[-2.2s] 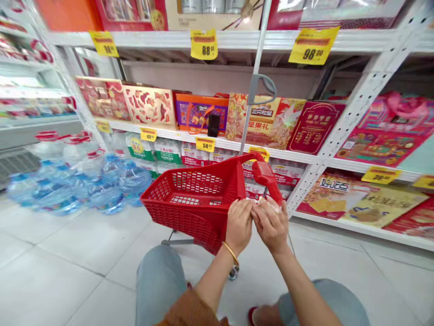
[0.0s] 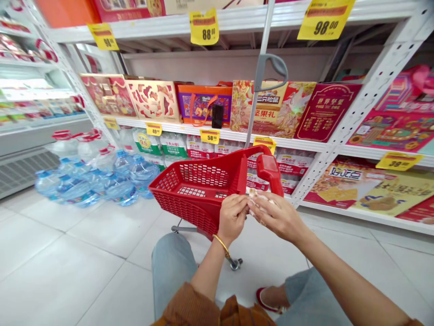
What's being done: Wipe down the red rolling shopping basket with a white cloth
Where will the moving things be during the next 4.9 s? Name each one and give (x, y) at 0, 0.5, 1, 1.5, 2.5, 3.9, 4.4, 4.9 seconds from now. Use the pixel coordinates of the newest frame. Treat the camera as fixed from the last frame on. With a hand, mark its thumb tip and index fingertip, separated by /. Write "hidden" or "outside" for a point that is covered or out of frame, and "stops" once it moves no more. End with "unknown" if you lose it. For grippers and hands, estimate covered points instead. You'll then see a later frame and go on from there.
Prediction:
red rolling shopping basket: (210, 188) (215, 187) (219, 188) (219, 189) (218, 193) (219, 191) (219, 191) (220, 187)
white cloth: (256, 197) (265, 200) (281, 208) (274, 212) (281, 205) (273, 210) (272, 217) (265, 221)
left hand: (250, 205)/(256, 202) (249, 205)/(253, 200) (250, 207)/(255, 202) (263, 214)/(269, 204) (260, 217)/(260, 212) (248, 223)/(250, 206) (260, 232)/(264, 216) (253, 238)/(256, 225)
right hand: (256, 213)/(248, 207) (264, 215)/(257, 210) (276, 214)/(270, 208) (269, 217)/(266, 209) (279, 210)/(274, 204) (272, 207)/(264, 205) (267, 216)/(260, 212) (260, 222)/(255, 217)

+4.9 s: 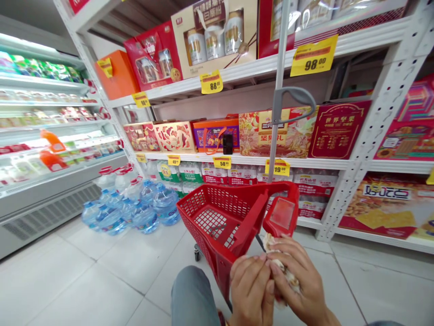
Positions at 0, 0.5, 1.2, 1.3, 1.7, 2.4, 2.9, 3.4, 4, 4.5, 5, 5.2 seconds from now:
white cloth: (280, 264) (268, 255) (270, 245) (271, 246) (265, 237) (260, 263) (265, 253) (253, 269) (266, 250) (261, 261) (251, 260) (248, 250)
left hand: (268, 285)/(270, 267) (262, 274)/(268, 262) (253, 263)/(259, 256) (253, 262)/(259, 257) (251, 262)/(258, 256) (246, 261)/(253, 260) (240, 264)/(247, 260) (238, 266)/(244, 266) (233, 271)/(240, 267) (224, 273)/(231, 271) (212, 261)/(220, 264) (214, 255)/(220, 256)
right hand: (275, 264)/(269, 258) (269, 269)/(259, 245) (269, 245)/(262, 238) (269, 240)/(262, 235) (260, 247)/(252, 237) (253, 272)/(244, 244) (265, 253)/(252, 244) (249, 272)/(238, 254) (265, 252)/(252, 242) (257, 260)/(247, 248) (239, 295)/(241, 249) (246, 266)/(239, 252)

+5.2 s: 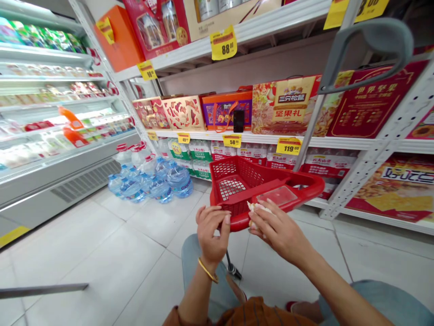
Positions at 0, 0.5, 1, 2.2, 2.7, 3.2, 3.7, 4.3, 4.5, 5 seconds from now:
white cloth: (257, 216) (255, 204) (275, 201) (275, 201) (260, 207) (279, 202) (290, 202) (269, 207) (274, 206) (281, 205)
left hand: (227, 217)/(232, 218) (246, 219)/(251, 209) (248, 216)/(251, 209) (240, 221)/(245, 214) (250, 223)/(255, 207) (257, 224)/(259, 212) (250, 221)/(253, 211) (242, 222)/(246, 212) (241, 221)/(245, 212) (247, 219)/(252, 208)
right hand: (254, 228)/(249, 216) (255, 218)/(245, 209) (271, 208)/(265, 205) (270, 203)/(264, 201) (256, 210)/(249, 206) (274, 204)/(269, 203) (284, 200)/(281, 200) (264, 206)/(260, 206) (269, 206)/(265, 207) (275, 203)/(273, 202)

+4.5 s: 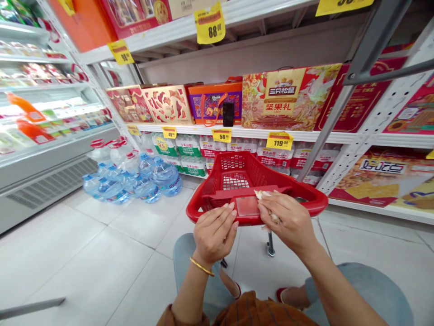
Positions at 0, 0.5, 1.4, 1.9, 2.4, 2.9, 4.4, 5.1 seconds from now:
white cloth: (268, 206) (276, 204) (264, 213) (269, 220) (275, 222) (266, 220) (275, 219) (267, 219)
left hand: (233, 223)/(238, 213) (240, 220)/(245, 209) (249, 220)/(255, 205) (243, 220)/(250, 206) (236, 219)/(243, 206) (257, 220)/(260, 203) (248, 214)/(253, 203) (246, 213)/(250, 203)
right hand: (263, 205)/(259, 206) (270, 202)/(267, 201) (261, 217)/(255, 206) (265, 220)/(255, 211) (270, 221)/(263, 211) (267, 224)/(257, 212) (272, 219)/(264, 209) (264, 219)/(256, 208)

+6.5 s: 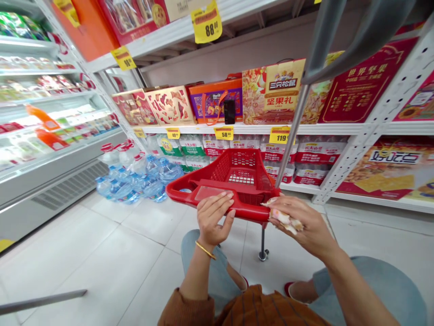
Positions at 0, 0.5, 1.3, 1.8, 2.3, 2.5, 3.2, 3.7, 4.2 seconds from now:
red rolling shopping basket: (234, 181) (236, 182) (239, 184) (239, 184) (239, 185) (240, 185) (240, 183) (241, 183) (244, 184)
white cloth: (283, 218) (279, 223) (289, 217) (282, 222) (292, 213) (302, 212) (273, 216) (277, 209) (269, 218)
left hand: (231, 211)/(235, 203) (234, 211)/(239, 201) (259, 223)/(266, 215) (257, 225)/(265, 218) (257, 226)/(265, 218) (256, 226)/(264, 220) (255, 225)/(263, 219) (248, 223)/(256, 221) (240, 222)/(246, 223)
right hand: (273, 219)/(269, 209) (267, 225)/(264, 214) (279, 215)/(273, 210) (271, 222)/(266, 214) (286, 211)/(285, 195) (301, 204)/(306, 187) (271, 225)/(264, 214) (276, 214)/(267, 205) (269, 220)/(261, 211)

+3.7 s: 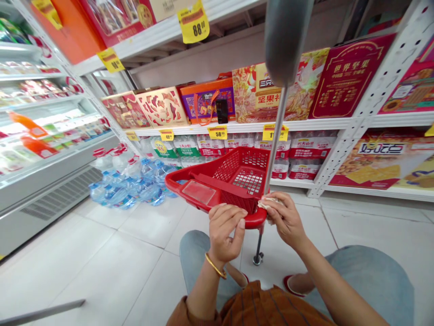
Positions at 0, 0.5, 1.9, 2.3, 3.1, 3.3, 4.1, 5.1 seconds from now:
red rolling shopping basket: (233, 181) (236, 181) (237, 180) (236, 180) (237, 178) (236, 177) (223, 182) (233, 181)
white cloth: (269, 205) (262, 214) (259, 209) (264, 207) (262, 206) (261, 210) (255, 213) (254, 213)
left hand: (241, 220)/(249, 217) (233, 219)/(239, 220) (248, 220)/(254, 215) (245, 219)/(251, 215) (255, 222)/(254, 207) (266, 232)/(254, 201) (260, 218)/(255, 210) (257, 218)/(253, 216)
right hand: (269, 209)/(260, 202) (262, 215)/(254, 207) (258, 214)/(257, 205) (263, 211)/(263, 201) (264, 210)/(260, 201) (276, 222)/(260, 199) (215, 176)/(210, 166) (242, 193)/(256, 201)

